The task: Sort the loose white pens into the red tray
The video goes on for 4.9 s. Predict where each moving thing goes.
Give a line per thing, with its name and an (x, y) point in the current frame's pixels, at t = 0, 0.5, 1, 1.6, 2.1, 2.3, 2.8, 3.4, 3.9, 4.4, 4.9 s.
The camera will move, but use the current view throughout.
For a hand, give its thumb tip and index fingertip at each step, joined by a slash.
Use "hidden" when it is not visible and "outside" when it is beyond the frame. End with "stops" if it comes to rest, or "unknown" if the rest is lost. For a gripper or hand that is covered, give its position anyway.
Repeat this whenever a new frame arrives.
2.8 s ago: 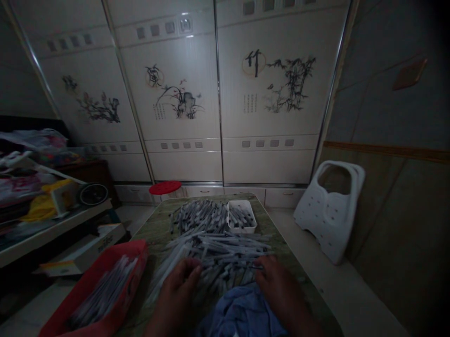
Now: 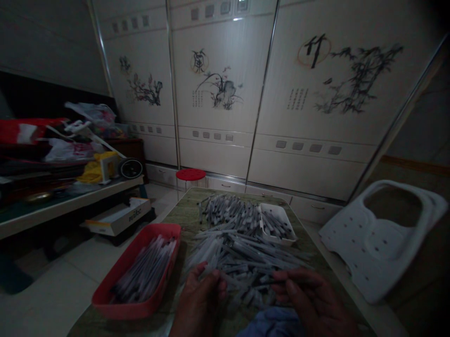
translucent white pen: (219, 276) (226, 276) (237, 277) (228, 274) (224, 270) (223, 270) (222, 271) (223, 272) (229, 277) (232, 278) (233, 279)
left hand: (218, 274)/(206, 267) (218, 277)/(215, 272) (225, 279)/(222, 275) (221, 277)/(220, 273) (217, 274)/(216, 272) (216, 273)/(215, 271) (216, 275)/(214, 272) (217, 274)/(215, 272) (223, 275)/(220, 273) (228, 275)/(223, 275) (230, 274)/(224, 275)

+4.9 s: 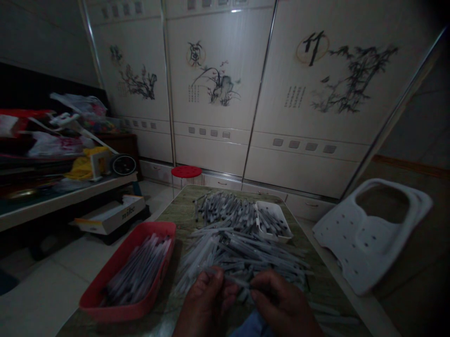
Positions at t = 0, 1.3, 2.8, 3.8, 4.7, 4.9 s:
translucent white pen: (229, 278) (227, 278) (233, 278) (231, 279) (237, 279) (240, 280)
left hand: (226, 273)/(220, 273) (225, 273)/(219, 273) (229, 275)/(223, 275) (228, 273)/(222, 273) (237, 277)/(229, 276) (241, 277)/(233, 277)
right hand: (255, 293)/(252, 295) (253, 288)/(253, 297) (257, 283)/(255, 310) (255, 284)/(255, 308) (265, 278)/(257, 304) (268, 278)/(262, 307)

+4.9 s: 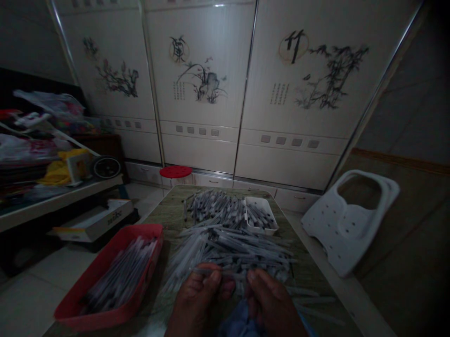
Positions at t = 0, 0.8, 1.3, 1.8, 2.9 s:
left hand: (223, 271)/(217, 272) (232, 288)/(237, 292) (229, 288)/(233, 290) (230, 288)/(233, 289) (229, 270)/(229, 264)
right hand: (250, 269)/(245, 298) (298, 258)/(296, 275) (301, 259)/(298, 277) (299, 259)/(297, 278) (290, 262)/(291, 280)

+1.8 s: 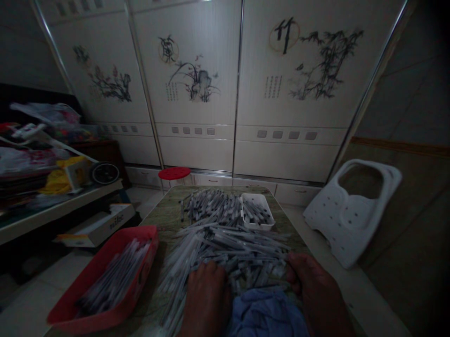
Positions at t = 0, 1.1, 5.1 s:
left hand: (222, 286)/(227, 287) (218, 269)/(218, 263) (197, 260)/(199, 256)
right hand: (290, 254)/(289, 273) (279, 258)/(281, 276) unknown

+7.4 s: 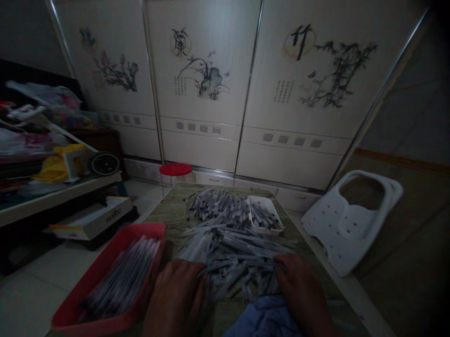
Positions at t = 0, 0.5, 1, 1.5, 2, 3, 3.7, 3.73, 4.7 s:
left hand: (203, 279)/(207, 272) (202, 281)/(210, 271) (203, 275)/(210, 272) (205, 277)/(211, 273) (204, 271)/(210, 269) (212, 264)/(212, 266) (213, 275)/(218, 274) (213, 275)/(218, 273) (212, 271)/(211, 275)
right hand: (282, 268)/(275, 262) (271, 266)/(265, 255) (271, 265)/(265, 257) (271, 264)/(266, 256) (272, 265)/(265, 257) (257, 273)/(251, 268) (254, 266)/(247, 260) (256, 265)/(249, 259) (264, 264)/(256, 256)

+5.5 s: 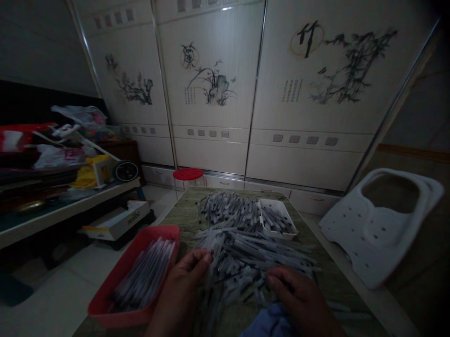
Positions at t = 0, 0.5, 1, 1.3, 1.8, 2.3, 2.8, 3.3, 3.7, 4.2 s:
translucent white pen: (212, 253) (200, 255) (207, 257) (226, 267) (244, 276) (241, 275) (225, 267) (220, 266) (216, 268) (215, 268)
left hand: (213, 255)/(211, 257) (204, 252)/(202, 257) (212, 254)/(211, 259) (231, 265)/(227, 270) (240, 273)/(236, 277) (238, 273)/(237, 274) (223, 269)/(223, 268) (218, 269)/(218, 268) (215, 269)/(216, 268) (216, 269)/(215, 270)
right hand: (270, 277)/(265, 285) (275, 283)/(271, 290) (279, 287)/(273, 295) (276, 284)/(267, 282) (272, 283)/(270, 285) (273, 281)/(268, 287) (281, 282)/(276, 283) (268, 283)/(265, 286) (279, 282)/(275, 287) (272, 285)/(269, 291)

